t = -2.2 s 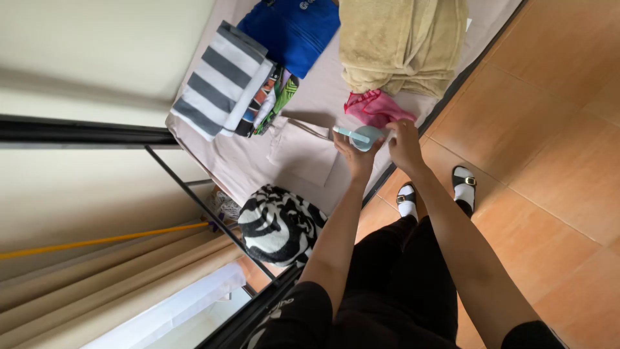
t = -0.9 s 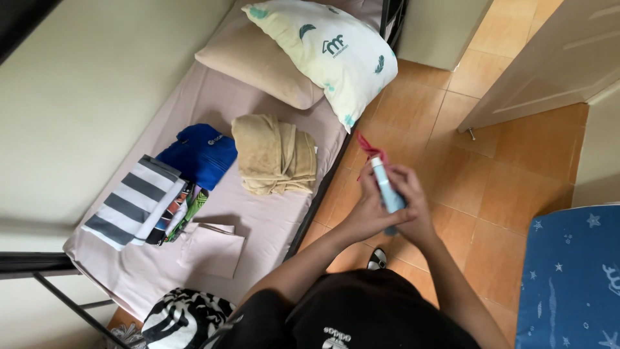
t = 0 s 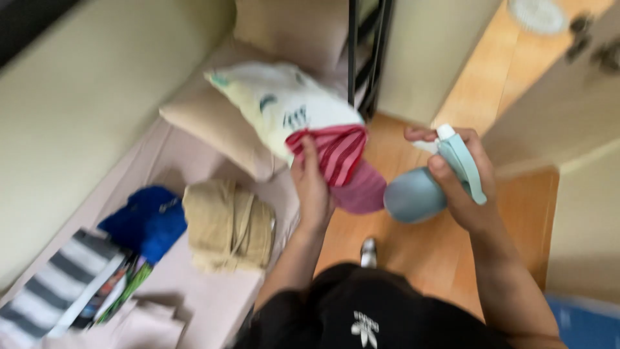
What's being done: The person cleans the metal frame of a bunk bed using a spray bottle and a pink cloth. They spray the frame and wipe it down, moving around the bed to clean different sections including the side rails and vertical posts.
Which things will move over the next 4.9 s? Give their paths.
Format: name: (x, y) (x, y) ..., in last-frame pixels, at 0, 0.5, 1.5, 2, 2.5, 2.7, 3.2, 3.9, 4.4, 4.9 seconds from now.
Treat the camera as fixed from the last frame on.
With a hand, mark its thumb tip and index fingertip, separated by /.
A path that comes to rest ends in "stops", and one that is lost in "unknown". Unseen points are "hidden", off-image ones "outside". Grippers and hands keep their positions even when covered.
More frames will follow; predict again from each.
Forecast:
light blue spray bottle: (432, 184) outside outside outside outside outside outside outside outside outside
pink cloth with red trim: (341, 167) (383, 108) (298, 18) outside outside outside outside outside outside outside
left hand: (301, 143)/(320, 137) (374, 95)/(352, 87) outside unknown
right hand: (432, 163)/(433, 141) outside outside outside outside outside outside outside outside outside

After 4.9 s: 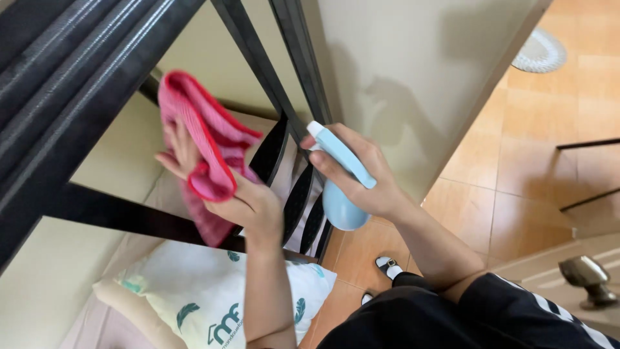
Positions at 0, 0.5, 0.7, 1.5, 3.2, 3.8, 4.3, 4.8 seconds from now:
light blue spray bottle: (345, 186) (374, 191) (373, 186) (393, 143) (338, 77) (356, 81) (360, 94) (373, 91)
pink cloth with red trim: (211, 153) (291, 155) (283, 150) (283, 154) (243, 122) (224, 121) (204, 145) (230, 156)
left hand: (220, 159)/(194, 135) (277, 170)/(281, 157) (272, 165)/(276, 150) (276, 174)/(262, 155) (255, 41)/(249, 28) (241, 64)/(211, 18) (217, 46)/(194, 44) unknown
right hand: (313, 156)/(310, 148) (346, 156)/(343, 148) (344, 153)/(341, 143) (359, 118)/(349, 111) (298, 25)/(301, 25) (319, 35)/(321, 37) (327, 55)/(330, 64) (341, 53)/(343, 54)

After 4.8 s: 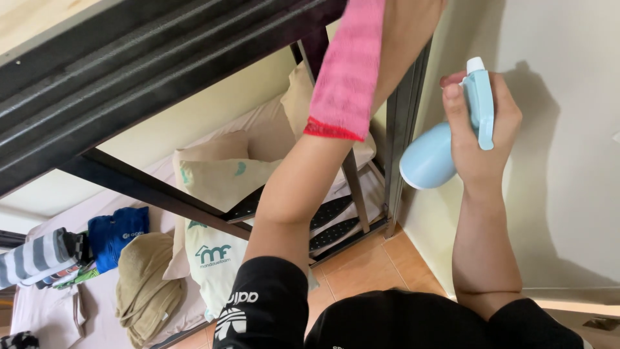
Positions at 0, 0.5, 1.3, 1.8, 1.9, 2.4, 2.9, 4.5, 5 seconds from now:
light blue spray bottle: (446, 141) (461, 165) (377, 201) (363, 209) (372, 209) (378, 226) (350, 239) (382, 251) (330, 254)
pink cloth with red trim: (296, 85) (309, 101) (285, 204) (290, 144) (302, 139) (340, 174) (274, 197) (322, 208) (228, 225)
right hand: (451, 83)/(455, 88) (464, 116)/(470, 115) (359, 168)/(363, 168) (353, 172)/(362, 165) (361, 174)/(370, 165) (366, 191)/(375, 184) (334, 208)/(341, 201) (367, 216)/(376, 215) (310, 227)/(313, 219)

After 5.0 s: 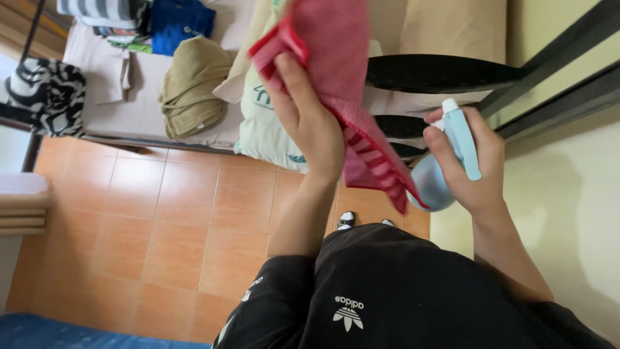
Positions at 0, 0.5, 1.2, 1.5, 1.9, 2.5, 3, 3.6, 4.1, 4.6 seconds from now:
light blue spray bottle: (441, 169) (409, 167) (405, 170) (401, 169) (396, 179) (477, 184) (431, 186) (426, 189) (413, 176) (424, 191)
pink cloth with red trim: (334, 87) (317, 56) (300, 27) (321, 74) (326, 102) (418, 80) (390, 171) (419, 149) (495, 132) (488, 81)
right hand: (430, 128)/(435, 119) (392, 130)/(396, 118) (384, 141)/(393, 117) (380, 136)/(391, 109) (378, 130)/(388, 123) (483, 133)/(492, 131) (406, 167)/(422, 132) (434, 150)/(412, 132) (524, 124)/(549, 95) (487, 96)/(541, 79)

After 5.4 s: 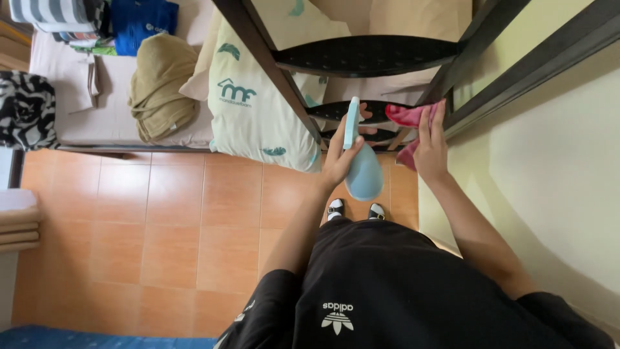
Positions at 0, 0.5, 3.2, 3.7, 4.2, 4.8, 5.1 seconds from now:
light blue spray bottle: (361, 161) (327, 167) (188, 115) (186, 126) (194, 136) (211, 147) (225, 154)
pink cloth with red trim: (413, 124) (391, 109) outside (235, 35) (261, 69) (278, 98) (317, 97)
left hand: (363, 134)/(361, 102) (335, 129)/(338, 131) (177, 96)/(197, 75) (174, 106)/(193, 87) (189, 116)/(201, 100) (213, 128)/(221, 113) (231, 136)/(236, 121)
right hand: (428, 133)/(426, 106) (409, 118)/(396, 92) (198, 18)/outside unknown

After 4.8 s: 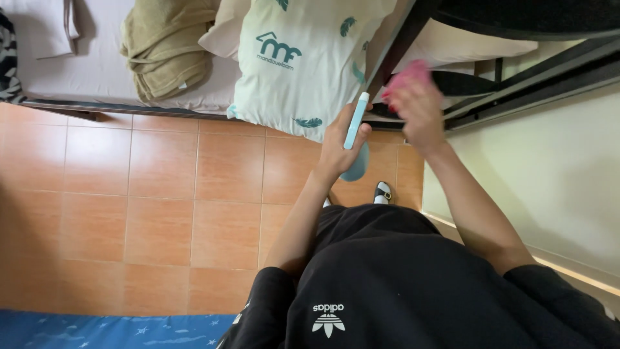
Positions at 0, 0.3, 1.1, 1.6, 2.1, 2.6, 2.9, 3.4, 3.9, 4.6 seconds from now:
light blue spray bottle: (356, 145) (365, 153) (414, 188) (414, 183) (404, 180) (402, 182) (402, 181) (406, 181) (422, 190) (486, 226)
pink cloth with red trim: (409, 83) (448, 84) (449, 148) (443, 122) (461, 123) (423, 133) (435, 84) (424, 85) (428, 117) (520, 103)
left hand: (371, 124)/(367, 104) (384, 132)/(378, 113) (429, 163)/(418, 151) (423, 163)/(409, 150) (411, 162)/(400, 148) (409, 165)/(397, 151) (409, 164)/(395, 149) (416, 168)/(401, 150) (432, 182)/(417, 161) (503, 218)/(483, 186)
right hand: (404, 104)/(397, 97) (433, 101)/(447, 71) (458, 158)/(456, 141) (422, 133)/(430, 118) (453, 132)/(450, 119) (426, 144)/(417, 141) (428, 102)/(424, 91) (414, 102)/(409, 88) (421, 136)/(420, 130) (509, 123)/(523, 104)

